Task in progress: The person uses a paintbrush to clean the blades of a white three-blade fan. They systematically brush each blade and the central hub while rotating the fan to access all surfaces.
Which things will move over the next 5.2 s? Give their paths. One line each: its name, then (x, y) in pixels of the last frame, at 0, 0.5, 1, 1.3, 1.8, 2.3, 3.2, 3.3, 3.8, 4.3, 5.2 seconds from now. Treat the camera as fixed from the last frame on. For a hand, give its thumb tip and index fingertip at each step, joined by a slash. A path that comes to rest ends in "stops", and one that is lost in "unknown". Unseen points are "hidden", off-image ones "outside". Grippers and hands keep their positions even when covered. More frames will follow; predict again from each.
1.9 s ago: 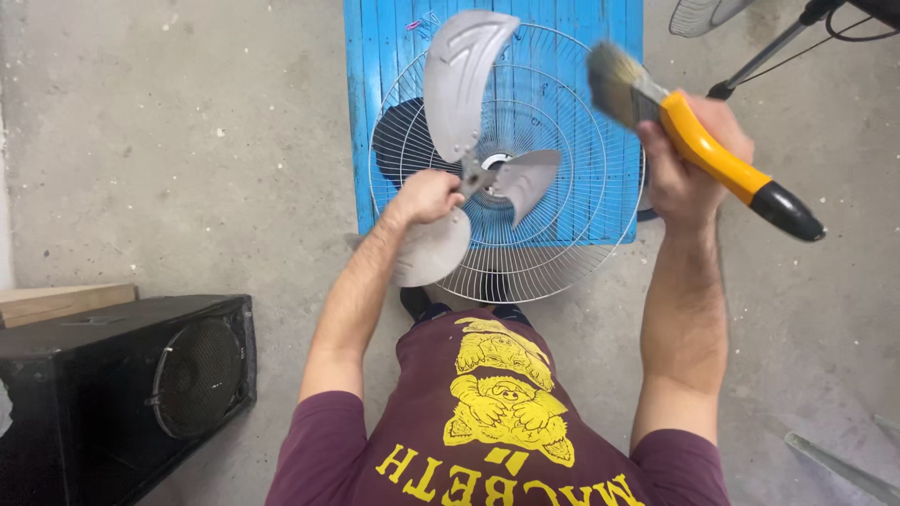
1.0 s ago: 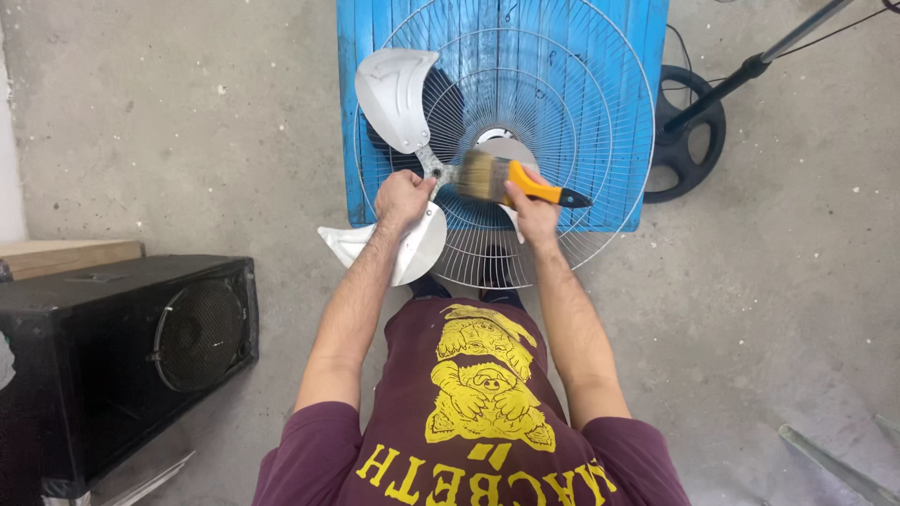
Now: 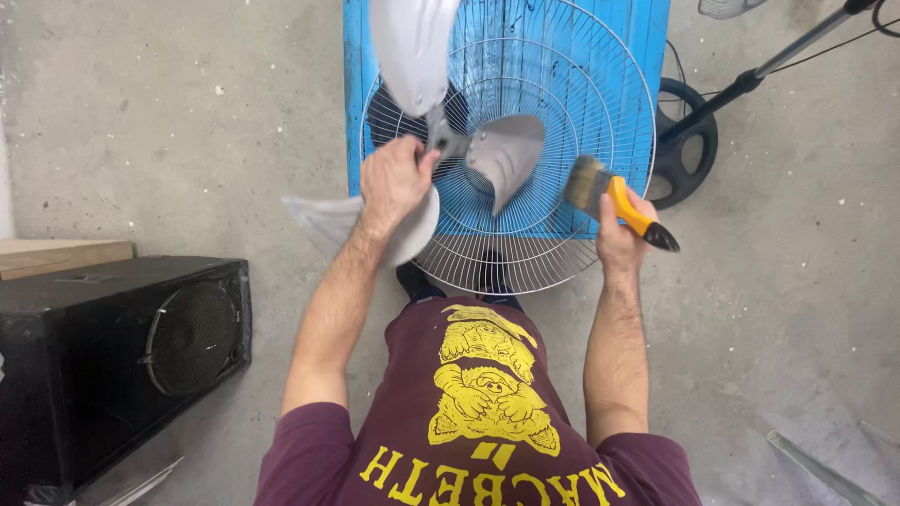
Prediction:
yellow-handled paintbrush: (616, 201) (706, 242) (697, 251) (630, 225) (582, 198) (611, 188) (556, 175) (566, 191) (559, 179) (550, 186) (468, 147)
white three-blade fan propeller: (442, 143) (500, 125) (480, 169) (462, 170) (457, 173) (465, 178) (469, 185) (471, 183) (470, 180) (477, 181) (483, 190)
left hand: (436, 155)/(418, 157) (488, 137)/(483, 137) (465, 179)/(464, 176) (384, 189)/(357, 180) (380, 210)/(361, 202) (385, 214)/(366, 205) (389, 220)/(368, 214) (391, 219)/(371, 213) (393, 217)/(371, 212) (397, 218)/(377, 212) (414, 223)/(392, 217)
right hand: (607, 198)/(628, 189) (702, 236)/(719, 232) (694, 246)/(711, 240) (629, 226)/(646, 218) (574, 202)/(589, 196) (597, 193)/(611, 183) (546, 182)/(562, 184) (562, 184)/(582, 185) (556, 177)/(571, 180) (540, 189)/(553, 175) (458, 163)/(463, 146)

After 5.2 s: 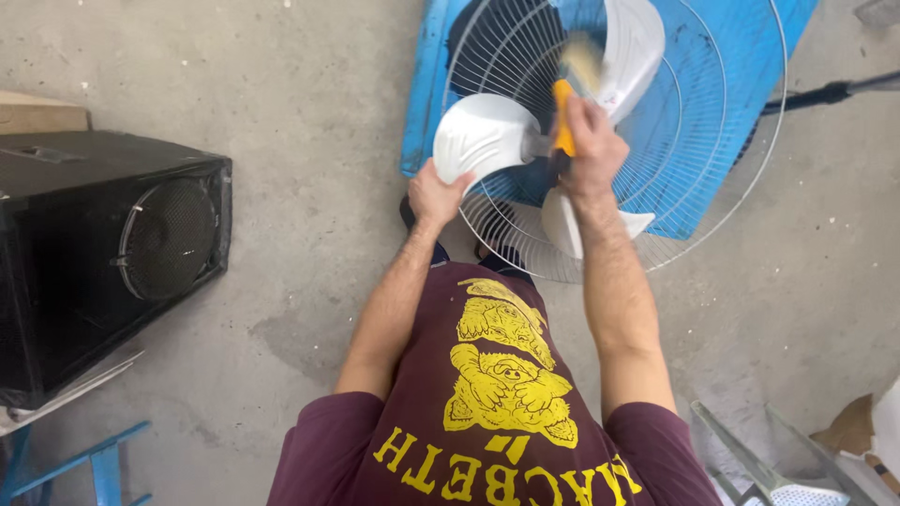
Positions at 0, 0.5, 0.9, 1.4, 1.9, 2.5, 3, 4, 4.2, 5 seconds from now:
yellow-handled paintbrush: (570, 101) (540, 164) (541, 139) (538, 163) (660, 208) (695, 235) (674, 223) (611, 236) (633, 253) (626, 216)
white three-blade fan propeller: (554, 148) (583, 153) (583, 151) (585, 152) (587, 154) (505, 158) (495, 149) (495, 158) (497, 158) (517, 155)
left hand: (472, 175)/(446, 163) (440, 173)/(461, 165) (433, 170)/(470, 170) (439, 170)/(467, 169) (490, 186)/(465, 150) (512, 226)/(482, 204) (499, 214)/(496, 207) (500, 214)/(497, 210) (501, 216)/(498, 212) (511, 214)/(508, 210)
right hand: (551, 119)/(565, 99) (539, 160)/(544, 149) (531, 151)/(535, 140) (535, 161)/(539, 149) (659, 206)/(668, 200) (692, 235)/(709, 229) (685, 223)/(687, 214) (607, 247)/(617, 234) (623, 264)/(632, 251) (618, 222)/(627, 207)

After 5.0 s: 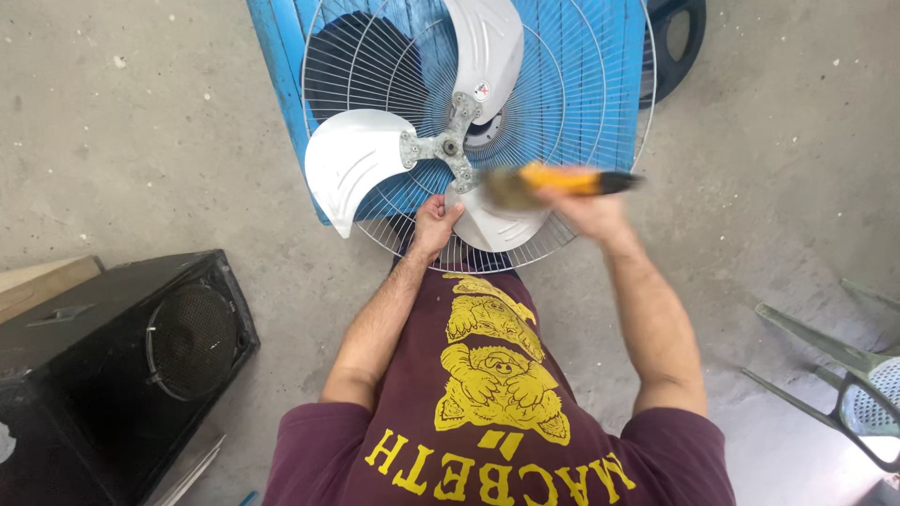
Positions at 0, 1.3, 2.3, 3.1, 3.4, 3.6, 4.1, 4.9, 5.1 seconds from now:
yellow-handled paintbrush: (548, 184) (528, 146) outside (567, 45) (579, 159) (596, 108) (548, 130) (623, 111) (577, 178)
white three-blade fan propeller: (450, 146) (478, 148) (482, 157) (474, 155) stops
right hand: (542, 193)/(548, 175) (516, 154)/(526, 136) outside (553, 51)/(572, 26) (578, 158)/(584, 145) (587, 113)/(600, 96) (545, 132)/(551, 114) (601, 130)/(613, 114) (572, 171)/(579, 160)

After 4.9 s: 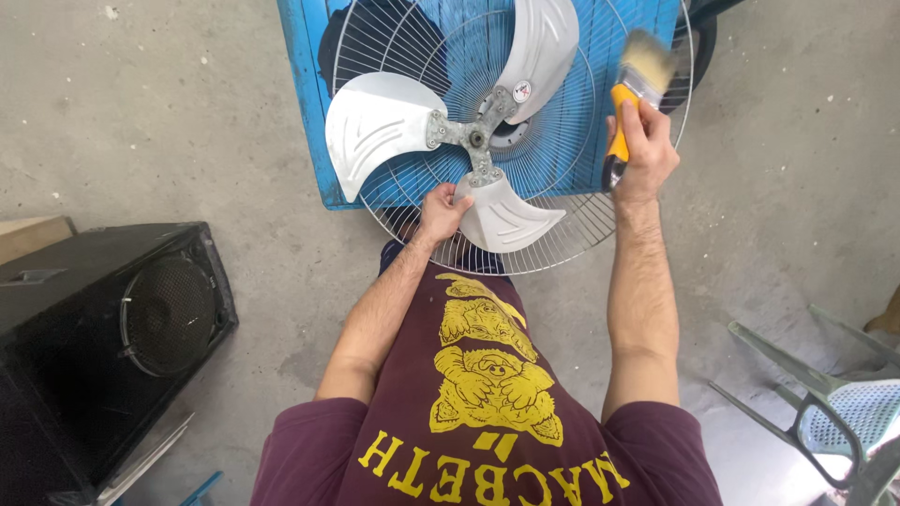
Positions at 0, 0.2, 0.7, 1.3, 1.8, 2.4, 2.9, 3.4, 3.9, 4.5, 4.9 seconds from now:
yellow-handled paintbrush: (630, 105) (578, 172) (583, 189) (563, 209) (533, 228) (550, 172) (406, 218) (485, 201) (735, 255) (770, 240) (703, 216)
white three-blade fan propeller: (475, 138) (475, 138) (467, 146) (463, 138) (470, 135) (478, 144) (483, 146) (500, 142) (447, 44) (498, 127) (509, 115)
left hand: (469, 200)/(465, 194) (467, 198)/(462, 192) (467, 204)/(461, 199) (471, 200)/(467, 196) (452, 183)/(476, 192) (483, 210)/(479, 200) (445, 202)/(468, 177) (499, 202)/(493, 190) (434, 145)/(428, 133) (451, 169)/(453, 153) (509, 227)/(498, 203)
right hand: (606, 124)/(620, 107) (573, 164)/(581, 153) (581, 181)/(592, 186) (554, 214)/(564, 196) (530, 236)/(543, 216) (538, 179)/(553, 159) (399, 221)/(393, 199) (486, 214)/(487, 186) (762, 282)/(775, 258) (788, 258)/(805, 239) (699, 225)/(727, 208)

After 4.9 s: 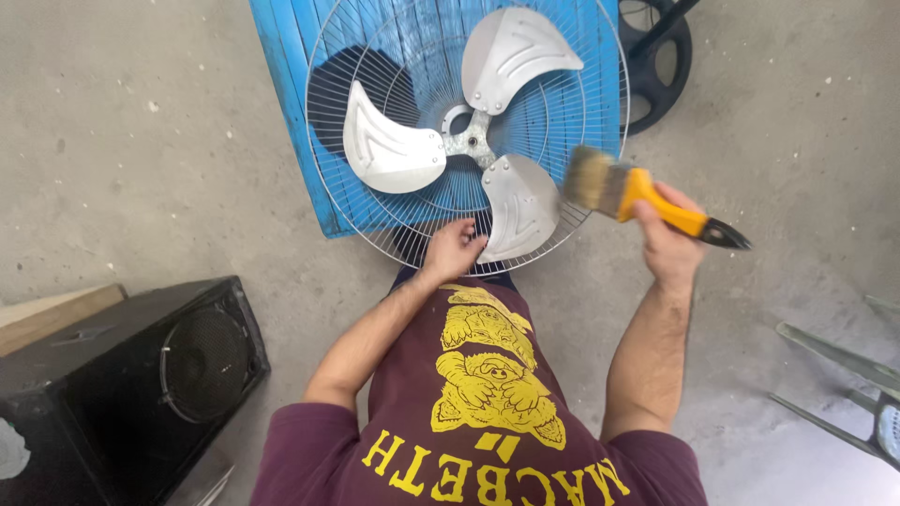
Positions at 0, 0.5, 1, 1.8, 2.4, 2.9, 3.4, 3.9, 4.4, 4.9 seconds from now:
yellow-handled paintbrush: (644, 198) (560, 216) (586, 198) (529, 71) (491, 85) (536, 24) (561, 17) (565, 40) (586, 39) (604, 90)
white three-blade fan propeller: (471, 141) (454, 134) (465, 144) (472, 155) (467, 155) (467, 152) (474, 150) (482, 153) stops
left hand: (483, 238)/(472, 219) (469, 212)/(475, 216) (493, 224)/(487, 189) (492, 194)/(470, 155) (489, 195)/(467, 154) (489, 196)/(467, 155) (492, 196)/(472, 151) (498, 199)/(480, 153) stops
right hand: (642, 206)/(663, 189) (559, 222)/(565, 202) (582, 204)/(597, 187) (525, 101)/(518, 85) (481, 101)/(483, 80) (531, 39)/(544, 19) (563, 39)/(568, 16) (575, 58)/(589, 50) (579, 37)/(593, 28) (595, 88)/(600, 77)

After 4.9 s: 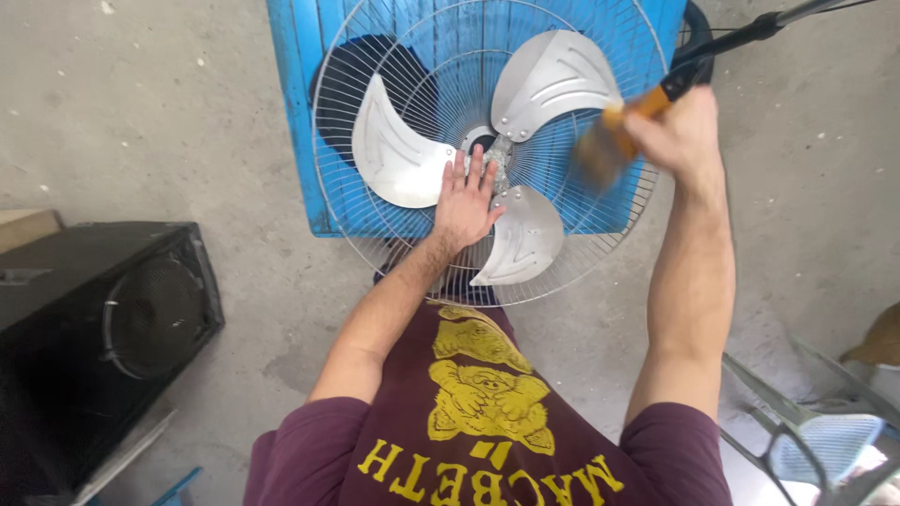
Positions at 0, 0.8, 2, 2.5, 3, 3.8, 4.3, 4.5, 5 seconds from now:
yellow-handled paintbrush: (636, 119) (545, 288) (639, 233) (595, 234) (606, 182) (422, 128) (434, 144) (446, 113) (437, 126)
left hand: (500, 208)/(491, 161) (499, 195)/(502, 156) (502, 197)/(500, 158) (509, 196)/(508, 157) (517, 193)/(505, 149) (505, 200)/(488, 161) (508, 201)/(500, 169) (509, 196)/(500, 160) (515, 209)/(494, 164)
right hand: (627, 115)/(634, 104) (552, 293)/(552, 277) (617, 245)/(635, 234) (594, 241)/(612, 229) (594, 187)/(611, 176) (412, 124)/(421, 107) (428, 149)/(433, 128) (440, 135)/(451, 110) (436, 130)/(443, 103)

